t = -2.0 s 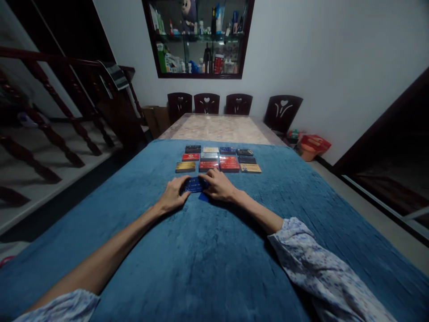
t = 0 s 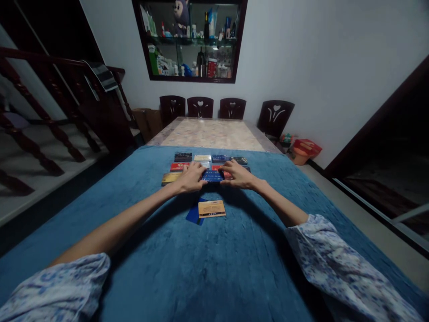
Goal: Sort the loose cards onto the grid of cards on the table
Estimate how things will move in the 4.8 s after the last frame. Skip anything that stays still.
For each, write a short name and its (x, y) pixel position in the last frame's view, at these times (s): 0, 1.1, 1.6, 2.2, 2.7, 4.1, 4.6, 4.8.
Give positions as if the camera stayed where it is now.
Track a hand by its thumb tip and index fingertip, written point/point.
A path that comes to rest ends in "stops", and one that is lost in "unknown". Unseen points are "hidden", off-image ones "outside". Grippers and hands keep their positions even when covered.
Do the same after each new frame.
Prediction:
blue card with white lettering: (213, 175) (222, 159) stops
left hand: (205, 182)/(208, 174) (216, 164)/(217, 159) (217, 162)/(217, 158) (214, 162)/(217, 159) (214, 162)/(217, 158) (216, 160)/(218, 163) (211, 179)/(214, 182) (207, 188)/(210, 191)
right hand: (221, 183)/(217, 173) (229, 165)/(225, 157) (228, 163)/(225, 156) (226, 163)/(225, 159) (226, 163)/(223, 158) (226, 162)/(224, 164) (224, 181)/(222, 182) (221, 188)/(220, 190)

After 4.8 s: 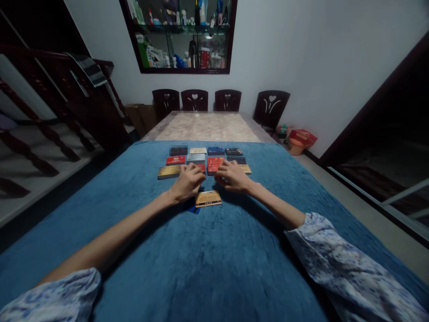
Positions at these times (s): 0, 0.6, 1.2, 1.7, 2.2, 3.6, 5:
gold card: (208, 199) (206, 198) (206, 198) (205, 191) (208, 189) (206, 192) (235, 164)
left hand: (202, 180)/(205, 182) (199, 200)/(200, 199) (199, 206)/(202, 197) (195, 192)/(201, 190) (194, 194)/(202, 181) (199, 199)/(202, 186) (228, 171)/(228, 163)
right hand: (217, 179)/(216, 181) (212, 207)/(214, 198) (211, 203)/(210, 197) (216, 190)/(210, 187) (216, 192)/(208, 182) (211, 201)/(209, 184) (241, 171)/(239, 165)

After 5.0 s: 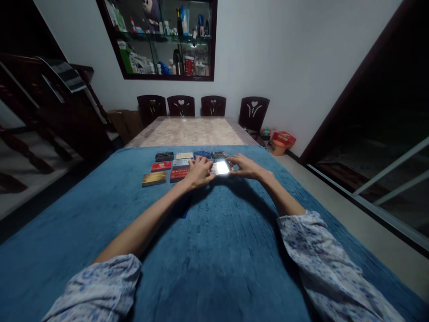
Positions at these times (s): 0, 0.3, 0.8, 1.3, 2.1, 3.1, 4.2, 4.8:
left hand: (214, 175)/(214, 167) (217, 173)/(216, 168) (219, 173)/(218, 170) (218, 176)/(219, 172) (217, 177)/(220, 174) (217, 170)/(220, 169) (171, 191)/(179, 192) (188, 216)/(183, 206)
right hand: (226, 174)/(225, 168) (229, 172)/(229, 169) (231, 175)/(229, 168) (230, 177)/(228, 169) (230, 176)/(229, 169) (230, 164)/(227, 163) (206, 182)/(205, 186) (193, 203)/(178, 196)

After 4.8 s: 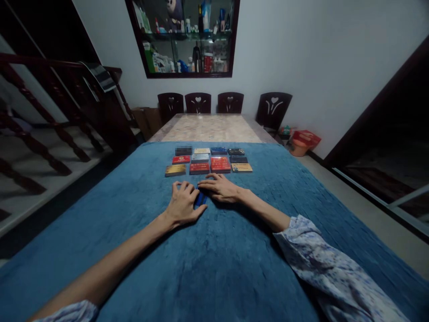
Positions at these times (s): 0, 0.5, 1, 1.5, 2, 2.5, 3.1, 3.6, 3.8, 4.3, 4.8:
blue card with magnetic stripe: (199, 199) (200, 194) (199, 195) (200, 193) (200, 189) (199, 189) (200, 190) (199, 190) (198, 191) (199, 191) (202, 189)
left hand: (206, 206)/(200, 196) (197, 204)/(201, 197) (192, 203)/(198, 193) (189, 196)/(196, 194) (188, 191)/(194, 187) (189, 193)/(195, 184) (189, 194)/(195, 184) (191, 196)/(195, 187) (191, 198)/(195, 186) (191, 197)/(196, 187) (194, 194)/(198, 185)
right hand: (210, 194)/(196, 187) (208, 198)/(203, 190) (208, 201)/(205, 194) (208, 193)/(207, 193) (210, 187)/(203, 184) (211, 193)/(202, 183) (207, 197)/(201, 183) (206, 197)/(202, 186) (205, 197)/(203, 187) (205, 199)/(203, 186) (206, 199)/(206, 184)

